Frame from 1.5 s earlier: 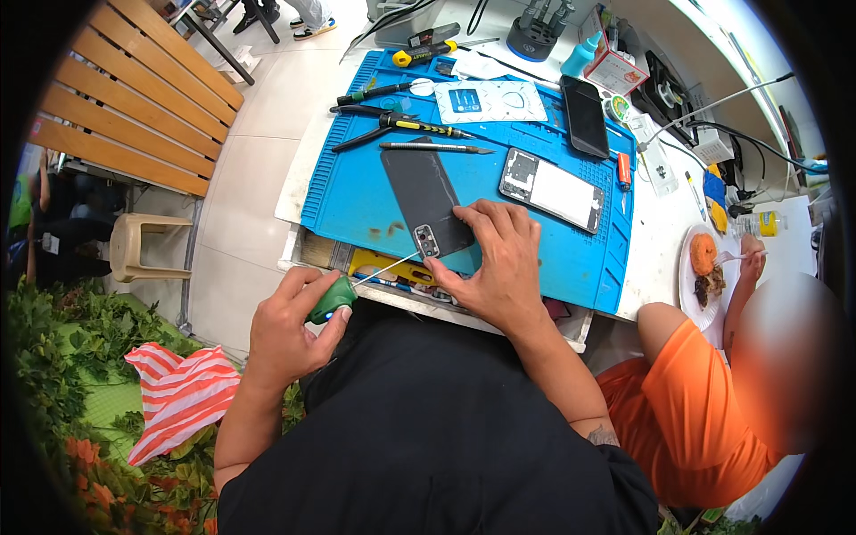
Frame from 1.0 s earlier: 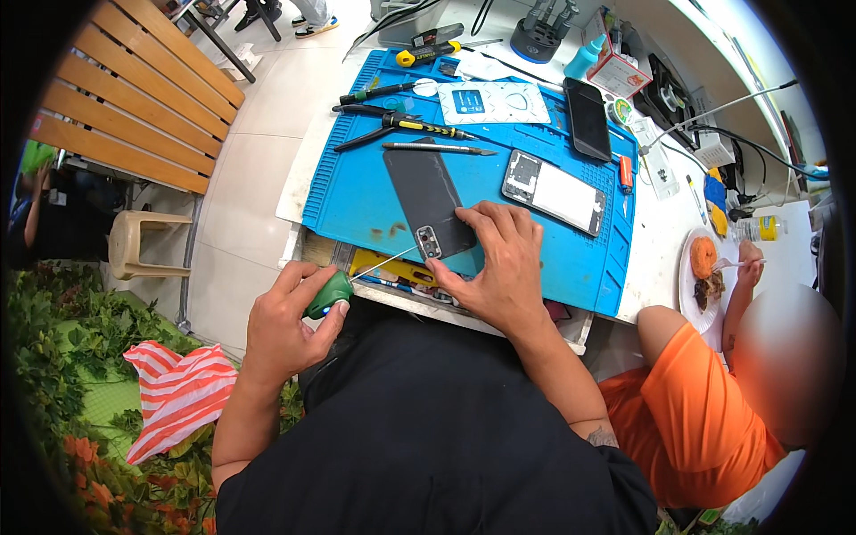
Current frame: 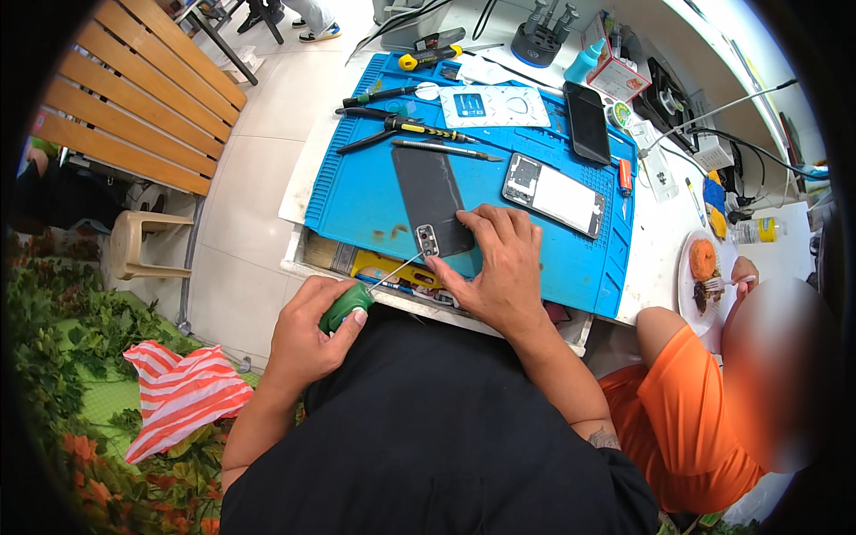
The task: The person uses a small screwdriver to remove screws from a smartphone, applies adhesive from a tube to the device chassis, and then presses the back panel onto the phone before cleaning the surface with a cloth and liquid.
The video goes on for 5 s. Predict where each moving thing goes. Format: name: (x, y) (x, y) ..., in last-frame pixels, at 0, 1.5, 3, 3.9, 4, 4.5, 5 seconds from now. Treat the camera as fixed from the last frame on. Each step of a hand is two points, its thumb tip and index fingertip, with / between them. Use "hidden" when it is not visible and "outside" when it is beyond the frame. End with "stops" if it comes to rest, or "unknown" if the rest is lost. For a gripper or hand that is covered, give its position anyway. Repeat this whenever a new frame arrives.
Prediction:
green-handled electric screwdriver tool: (348, 306) (339, 284) (340, 342) (377, 271) (378, 266) (366, 250) (318, 248)
dark gray phone back panel: (432, 199) (432, 196) (433, 197) (433, 197) (433, 197) (423, 205) (410, 224)
left hand: (356, 313)/(354, 285) (349, 292)/(340, 267) (339, 366)/(363, 325) (396, 278)/(397, 236) (402, 275)/(403, 234) (402, 260)/(397, 232) (353, 274)/(359, 243)
right hand: (438, 263)/(465, 219) (440, 263)/(465, 220) (459, 372)/(469, 369) (467, 258)/(474, 213) (460, 253)/(471, 212) (444, 243)/(442, 215) (473, 276)/(476, 203)

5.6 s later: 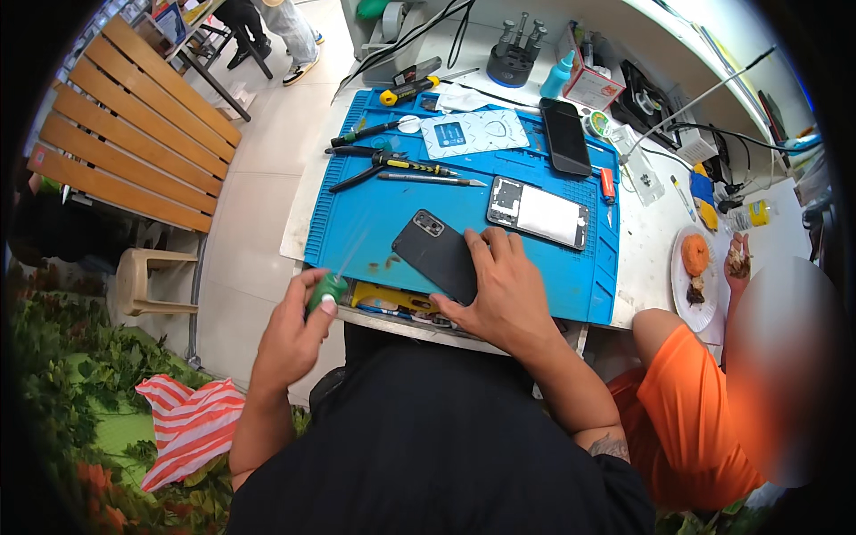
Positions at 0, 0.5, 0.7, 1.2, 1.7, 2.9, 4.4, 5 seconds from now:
green-handled electric screwdriver tool: (328, 292) (338, 324) (339, 320) (341, 320) (330, 316) stops
dark gray phone back panel: (440, 257) (431, 278) stops
left hand: (330, 299)/(327, 274) (349, 327)/(334, 312) (350, 321)/(334, 308) (354, 323)/(338, 308) (341, 319)/(326, 302) stops
right hand: (442, 297)/(472, 238) (432, 320)/(464, 265) stops

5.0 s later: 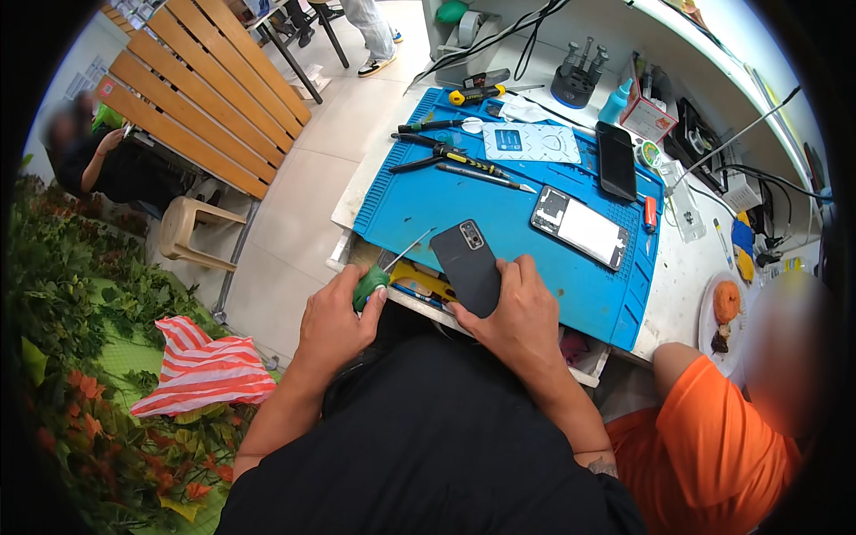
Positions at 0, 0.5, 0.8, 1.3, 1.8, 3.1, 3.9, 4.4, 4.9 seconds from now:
green-handled electric screwdriver tool: (370, 286) (374, 287) (379, 287) (384, 282) (374, 272) (392, 289) (379, 277) (360, 258) (420, 226)
dark gray phone back panel: (469, 269) (469, 269) (470, 269) (469, 271) (466, 269) (468, 270) (466, 272) (469, 274) (503, 246)
left hand: (382, 292)/(368, 273) (387, 292)/(373, 272) (388, 291)/(374, 271) (393, 284)/(380, 264) (384, 281)/(373, 257) (400, 300)/(392, 275) (385, 288)/(383, 258) (368, 269)/(360, 244) (418, 255)/(430, 219)
right hand: (460, 307)/(502, 266) (462, 308)/(500, 266) (462, 309)/(501, 266) (462, 311)/(500, 268) (459, 311)/(500, 268) (460, 311)/(500, 269) (464, 315)/(500, 270) (469, 315)/(505, 266) (507, 286)/(538, 230)

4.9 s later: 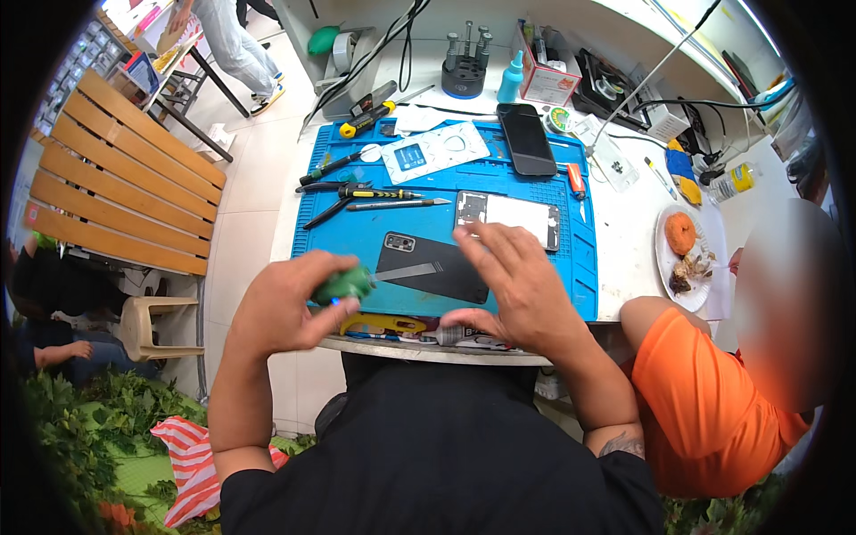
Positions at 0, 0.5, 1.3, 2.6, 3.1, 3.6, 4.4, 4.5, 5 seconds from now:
green-handled electric screwdriver tool: (344, 285) (366, 344) (365, 345) (365, 331) (354, 339) stops
B-7000 adhesive tube: (463, 334) (463, 334) (463, 334) (463, 334) (463, 334) (484, 336) (411, 332) (356, 287) (359, 219)
left hand: (353, 309)/(353, 270) (355, 367)/(379, 331) (363, 370)/(378, 343) (351, 342)/(359, 315) (399, 355)/(414, 340) (478, 352)/(464, 335) (426, 339)/(435, 319) (389, 297)/(391, 274) (382, 253)/(374, 209)
right hand: (448, 309)/(460, 246) (466, 384)/(477, 382) (483, 378)/(496, 380) (510, 332)/(512, 330) (525, 342)/(528, 345) (520, 348)/(517, 337) (531, 250)/(537, 229) (514, 256)/(521, 227) (466, 307)/(473, 255)

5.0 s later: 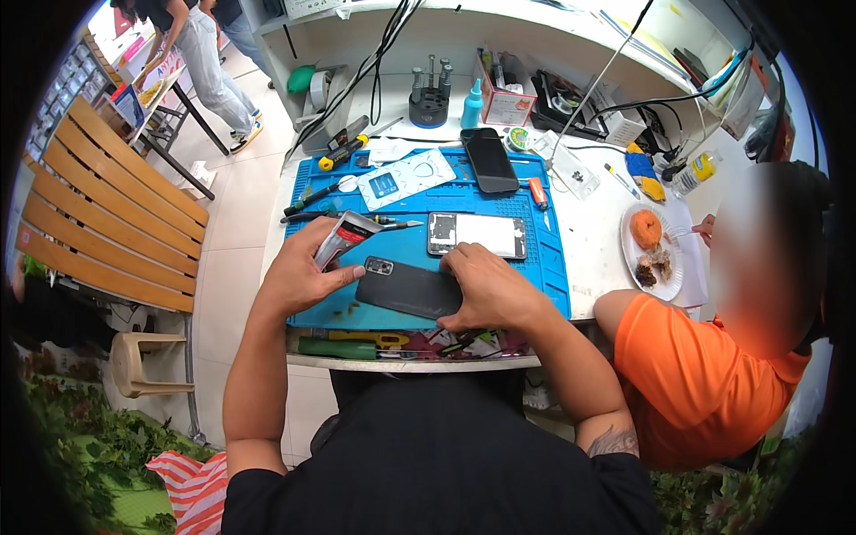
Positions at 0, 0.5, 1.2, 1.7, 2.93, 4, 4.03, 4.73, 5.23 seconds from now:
dark gray phone back panel: (411, 289) (411, 186) (405, 182) stops
open smartphone chassis: (477, 235) (477, 235) (446, 264) (417, 267) (423, 266) stops
B-7000 adhesive tube: (341, 242) (292, 248) (271, 247) (308, 252) (312, 243) (447, 199) stops
small white tube cap: hidden hidden (330, 277) (371, 296) hidden (528, 224) stops
left hand: (363, 272)/(355, 233) (317, 264)/(309, 238) (229, 220)/(269, 217) (233, 210)/(304, 243) (248, 213)/(294, 195) (450, 157)/(454, 190) (453, 158)/(455, 190) (464, 163)/(459, 197) (460, 163)/(452, 197)
right hand: (446, 319)/(448, 270) (440, 218)/(446, 165) (469, 286)/(464, 239) (404, 301)/(398, 279) (434, 289)/(431, 274) (459, 297)/(475, 262) stops

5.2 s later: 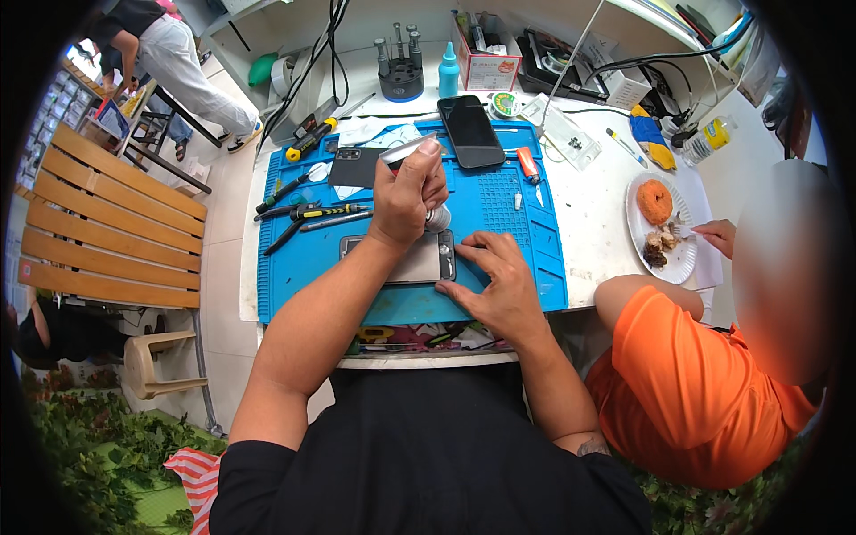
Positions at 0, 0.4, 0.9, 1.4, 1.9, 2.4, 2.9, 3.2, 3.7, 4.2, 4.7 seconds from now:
B-7000 adhesive tube: (421, 186) (416, 186) (397, 190) (378, 192) (355, 195) (331, 199) (307, 203) (301, 205) (294, 215) (292, 233) (294, 250)
left hand: (427, 140)/(423, 179) (422, 140)/(412, 181) (398, 142)/(392, 186) (377, 141)/(376, 185) (353, 147)/(355, 189) (324, 154)/(332, 192) (293, 158)/(303, 200) (283, 162)/(294, 202) (279, 172)/(288, 212) (275, 190)/(287, 230) (275, 209)/(289, 247)

